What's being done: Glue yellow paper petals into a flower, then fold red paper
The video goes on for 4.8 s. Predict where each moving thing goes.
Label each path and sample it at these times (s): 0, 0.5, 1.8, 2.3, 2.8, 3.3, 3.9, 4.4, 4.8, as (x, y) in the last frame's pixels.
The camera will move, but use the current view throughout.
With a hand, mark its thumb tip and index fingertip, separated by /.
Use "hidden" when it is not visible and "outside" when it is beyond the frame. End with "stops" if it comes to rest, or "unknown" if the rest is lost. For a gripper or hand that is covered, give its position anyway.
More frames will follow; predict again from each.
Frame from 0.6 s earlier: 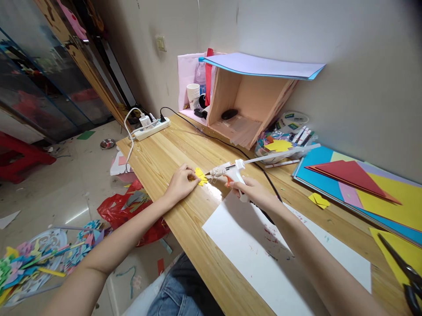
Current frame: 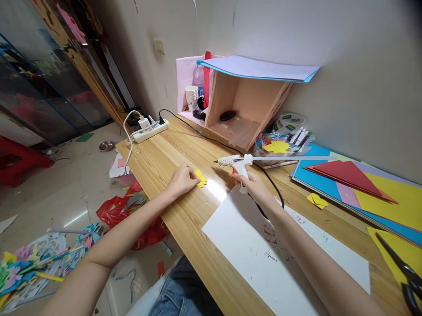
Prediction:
white hot glue gun: (239, 164) (220, 151) hidden (234, 163) (235, 163) (234, 163) (235, 152) (221, 149) (212, 147)
yellow paper flower: (200, 178) (198, 178) (192, 163) (193, 160) (193, 159) (195, 160) (197, 164) (229, 182) (289, 204)
left hand: (200, 180)/(196, 182) (196, 177)/(195, 175) (195, 167)/(189, 159) (199, 164)/(196, 164) (198, 164)/(197, 162) (200, 165)/(198, 165) (199, 162)/(199, 165) (221, 184)/(223, 184) (272, 199)/(283, 207)
right hand: (234, 173)/(238, 182) (219, 160)/(217, 160) unknown

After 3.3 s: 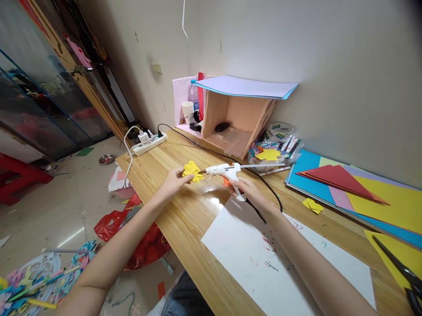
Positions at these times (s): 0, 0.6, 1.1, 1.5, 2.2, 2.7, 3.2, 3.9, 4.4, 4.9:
white hot glue gun: (229, 172) (230, 162) (217, 159) (209, 158) stops
yellow paper flower: (192, 171) (195, 174) (225, 191) (284, 211) (288, 209) (278, 212) (276, 201) (277, 198) stops
small folded yellow paper petal: (313, 206) (313, 206) (313, 206) (313, 206) (313, 206) (313, 206) (313, 206) (312, 204) (312, 202) (305, 200)
left hand: (197, 175)/(196, 176) (196, 173)/(196, 175) (217, 194)/(219, 193) (267, 206)/(277, 213) (292, 208)/(286, 211) (286, 216)/(277, 215) (283, 203)/(275, 205) (278, 195)/(274, 199) stops
right hand: (231, 180)/(235, 192) (226, 169)/(225, 174) unknown

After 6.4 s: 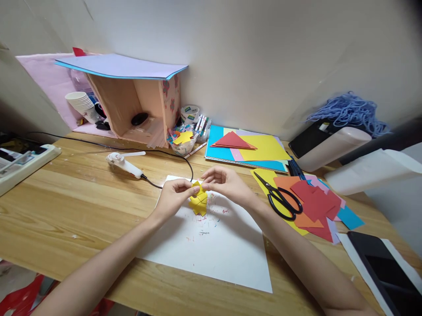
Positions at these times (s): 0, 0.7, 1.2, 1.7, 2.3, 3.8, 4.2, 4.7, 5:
yellow paper flower: (198, 203) (198, 203) (199, 202) (197, 194) (195, 180) (200, 185) (198, 187) (193, 185) (192, 183)
small folded yellow paper petal: (198, 187) (199, 190) (213, 174) (213, 171) (205, 177) (206, 182) (204, 183) hidden hidden
left hand: (201, 188)/(198, 194) (197, 188)/(199, 194) (204, 204)/(201, 188) (201, 193)/(197, 185) (191, 178)/(192, 179) (197, 182)/(195, 185) (200, 186)/(197, 181) (195, 183)/(197, 181) (193, 182)/(196, 180)
right hand: (203, 186)/(203, 180) (203, 188)/(201, 183) (216, 171)/(220, 167) (216, 171)/(219, 166) (207, 176)/(211, 172) (206, 176)/(214, 177) (203, 180)/(210, 179) (202, 188)/(203, 173) (203, 186)/(206, 175)

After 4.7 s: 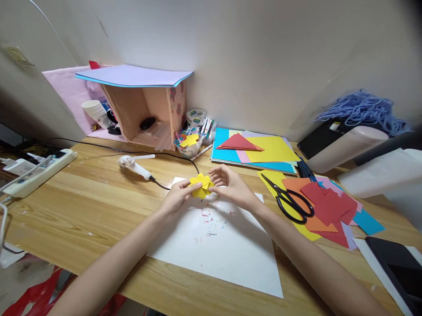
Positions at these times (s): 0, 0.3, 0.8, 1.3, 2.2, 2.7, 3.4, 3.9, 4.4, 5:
left hand: (202, 184)/(204, 182) (200, 183)/(203, 182) (201, 184)/(205, 185) (202, 182)/(204, 183) (205, 187)/(198, 175) (203, 186)/(196, 175) (202, 185)/(194, 175) (203, 185)/(198, 176) (204, 186)/(197, 175) (204, 187)/(194, 176)
right hand: (209, 189)/(210, 175) (210, 187)/(213, 177) (210, 188)/(216, 178) (211, 190)/(208, 186) (207, 188)/(210, 179) (206, 188)/(211, 180) (206, 190)/(212, 182) (206, 192)/(210, 186) (207, 186)/(214, 180) (206, 187)/(212, 180)

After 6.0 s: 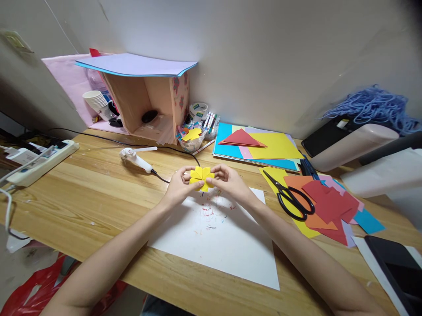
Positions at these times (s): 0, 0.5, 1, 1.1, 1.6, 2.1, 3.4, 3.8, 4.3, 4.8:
white hot glue gun: (136, 160) (136, 160) (136, 160) (136, 160) (136, 160) (136, 160) (160, 179) (152, 182) stops
yellow paper flower: (202, 178) (204, 179) (204, 182) (205, 181) (196, 182) (133, 197) (131, 201) stops
left hand: (205, 183)/(197, 170) (206, 180)/(205, 177) (207, 183)/(204, 181) (208, 183)/(205, 180) (196, 184)/(197, 180) (129, 208)/(133, 203) (129, 197)/(133, 198) stops
right hand: (207, 182)/(211, 175) (208, 179)/(211, 174) (208, 176)/(215, 183) (208, 177)/(215, 183) (208, 176)/(207, 173) (172, 183)/(172, 185) (162, 192)/(163, 191) (158, 194)/(157, 194) stops

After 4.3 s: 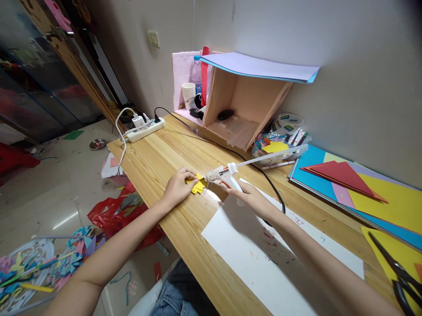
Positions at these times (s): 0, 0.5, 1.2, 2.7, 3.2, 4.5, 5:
white hot glue gun: (226, 175) (226, 174) (230, 175) (238, 175) (240, 176) (240, 176) (243, 174)
left hand: (197, 180)/(199, 181) (197, 180)/(199, 181) (199, 180)/(198, 181) (196, 177)/(192, 169) (191, 172)/(189, 175) (207, 176)/(206, 176) (191, 178)/(191, 178)
right hand: (229, 189)/(224, 190) (229, 189)/(224, 188) (231, 189)/(226, 189) (236, 187)/(229, 188) (238, 189)/(232, 191) stops

